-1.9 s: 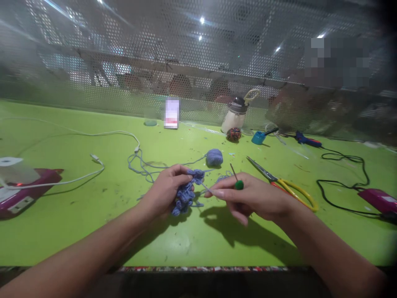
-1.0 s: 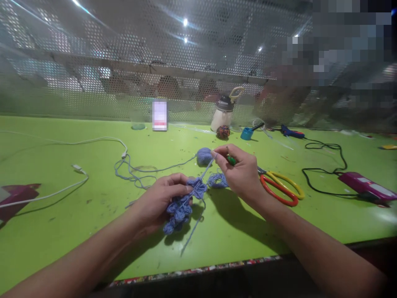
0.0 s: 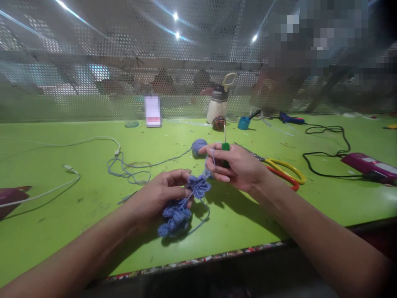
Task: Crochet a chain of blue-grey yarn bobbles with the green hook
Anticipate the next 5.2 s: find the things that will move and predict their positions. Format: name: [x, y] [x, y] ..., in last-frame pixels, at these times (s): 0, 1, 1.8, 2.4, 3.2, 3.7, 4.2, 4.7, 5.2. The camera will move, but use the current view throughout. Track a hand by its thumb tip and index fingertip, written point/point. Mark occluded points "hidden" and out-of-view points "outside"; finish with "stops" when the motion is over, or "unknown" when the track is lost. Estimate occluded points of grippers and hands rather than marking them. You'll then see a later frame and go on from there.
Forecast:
blue-grey crocheted bobble chain: [182, 209] [186, 206] [183, 202] [177, 207] [173, 199] [176, 201] [176, 207] [175, 212] [178, 211]
green crochet hook: [226, 147] [222, 149] [235, 152] [231, 145] hidden hidden hidden [234, 179] [234, 179]
left hand: [195, 195]/[194, 187] [200, 177]/[204, 195] [200, 189]/[193, 189] [195, 196]/[189, 196] [181, 180]/[178, 180] [182, 183]/[177, 179] [185, 190]/[180, 194] [184, 194]/[183, 199] [181, 199]/[181, 200]
right hand: [206, 151]/[202, 152] [202, 153]/[199, 154] [212, 162]/[211, 162] [212, 147]/[214, 152] [183, 192]/[189, 194] [196, 185]/[199, 194] [194, 182]/[189, 182] [196, 195]/[196, 203] [194, 184]/[195, 188]

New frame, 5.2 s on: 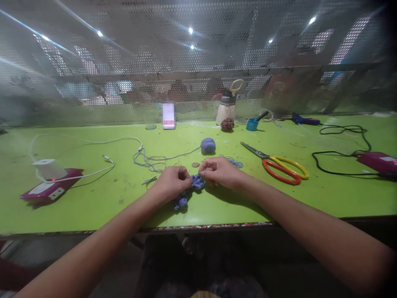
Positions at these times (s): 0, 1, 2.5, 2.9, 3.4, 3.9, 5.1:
left hand: [190, 184]/[190, 184] [199, 179]/[195, 181] [193, 176]/[195, 181] [196, 177]/[194, 182] [195, 175]/[191, 182] [193, 181]/[194, 182] [193, 179]/[193, 179]
right hand: [201, 173]/[202, 176] [199, 171]/[202, 172] [199, 175]/[191, 167] [197, 178]/[193, 177] [198, 178]/[195, 180] [199, 177]/[197, 181] [201, 180]/[199, 183]

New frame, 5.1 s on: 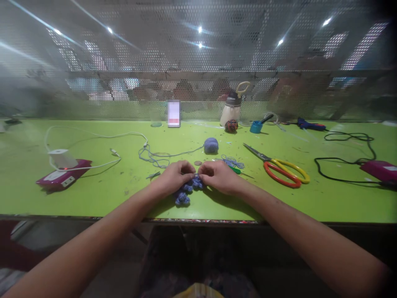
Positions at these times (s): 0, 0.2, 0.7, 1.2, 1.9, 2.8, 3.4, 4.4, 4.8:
blue-grey crocheted bobble chain: [186, 191] [186, 192] [185, 191] [185, 191] [185, 194] [187, 196] [188, 196] [190, 199] [190, 199]
left hand: [195, 176]/[195, 176] [190, 178]/[195, 178] [195, 176]/[195, 178] [192, 175]/[189, 176] [191, 182]/[187, 182] [190, 180]/[186, 187] [191, 171]/[188, 176] [199, 173]/[195, 178] [199, 173]/[195, 178]
right hand: [202, 177]/[201, 180] [202, 177]/[201, 180] [202, 177]/[200, 179] [202, 178]/[200, 179] [203, 177]/[203, 179] [207, 177]/[207, 177] [206, 175]/[203, 172] [214, 160]/[214, 160] [215, 154]/[219, 155]

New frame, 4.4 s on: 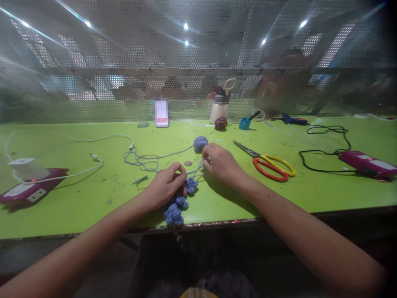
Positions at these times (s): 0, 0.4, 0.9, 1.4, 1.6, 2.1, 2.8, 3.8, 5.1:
blue-grey crocheted bobble chain: [180, 203] [180, 203] [181, 201] [181, 204] [184, 202] [185, 200] [187, 196] [187, 198] [185, 199]
left hand: [189, 174]/[184, 180] [189, 174]/[184, 180] [184, 169]/[179, 173] [182, 172]/[179, 176] [182, 172]/[177, 174] [185, 171]/[182, 173] [186, 177]/[185, 172] [193, 173]/[187, 176] [191, 176]/[185, 173]
right hand: [204, 160]/[204, 160] [205, 153]/[209, 155] [219, 158]/[210, 151] [194, 179]/[188, 184] [195, 181]/[192, 188] [198, 180]/[197, 187] [197, 179]/[195, 181] [196, 180]/[197, 183] [195, 181]/[196, 188]

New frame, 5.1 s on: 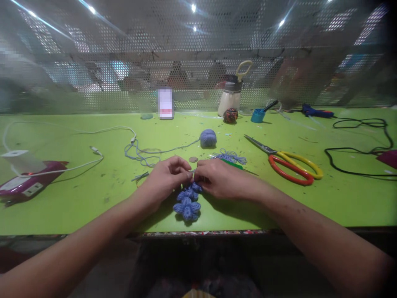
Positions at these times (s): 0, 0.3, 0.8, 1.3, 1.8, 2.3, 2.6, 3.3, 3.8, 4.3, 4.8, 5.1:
left hand: [196, 175]/[189, 171] [197, 177]/[193, 177] [196, 182]/[197, 184] [198, 179]/[193, 180] [195, 180]/[190, 181] [196, 182]/[190, 181] [195, 181]/[190, 181] [195, 183]/[189, 182] [196, 184]/[191, 184] [196, 183]/[192, 183] [198, 182]/[191, 180] [195, 182]/[191, 178]
right hand: [201, 181]/[202, 189] [201, 179]/[199, 181] [199, 177]/[194, 180] [199, 174]/[193, 174] [198, 178]/[191, 177] [199, 173]/[191, 174] [202, 175]/[194, 179] [201, 178]/[197, 186] [197, 173]/[192, 180] [201, 179]/[196, 185] [198, 178]/[198, 183] [195, 185]/[191, 192]

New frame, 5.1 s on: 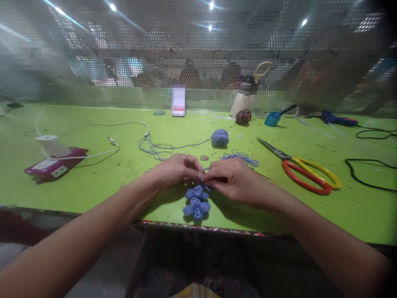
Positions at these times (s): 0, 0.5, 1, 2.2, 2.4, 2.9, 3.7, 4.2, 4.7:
blue-grey crocheted bobble chain: [197, 201] [199, 200] [200, 199] [203, 196] stops
left hand: [207, 179]/[203, 175] [208, 181]/[205, 176] [209, 181]/[209, 179] [199, 176]/[207, 178] [202, 174]/[207, 179] [200, 175]/[206, 178] [199, 179]/[205, 187] [199, 181]/[204, 184] [199, 182]/[205, 188]
right hand: [207, 182]/[202, 188] [213, 187]/[210, 195] [216, 189]/[213, 195] [211, 176]/[213, 180] [212, 177]/[213, 181] [214, 174]/[212, 176] [218, 172]/[216, 173] [216, 172]/[214, 171] [215, 169]/[211, 169]

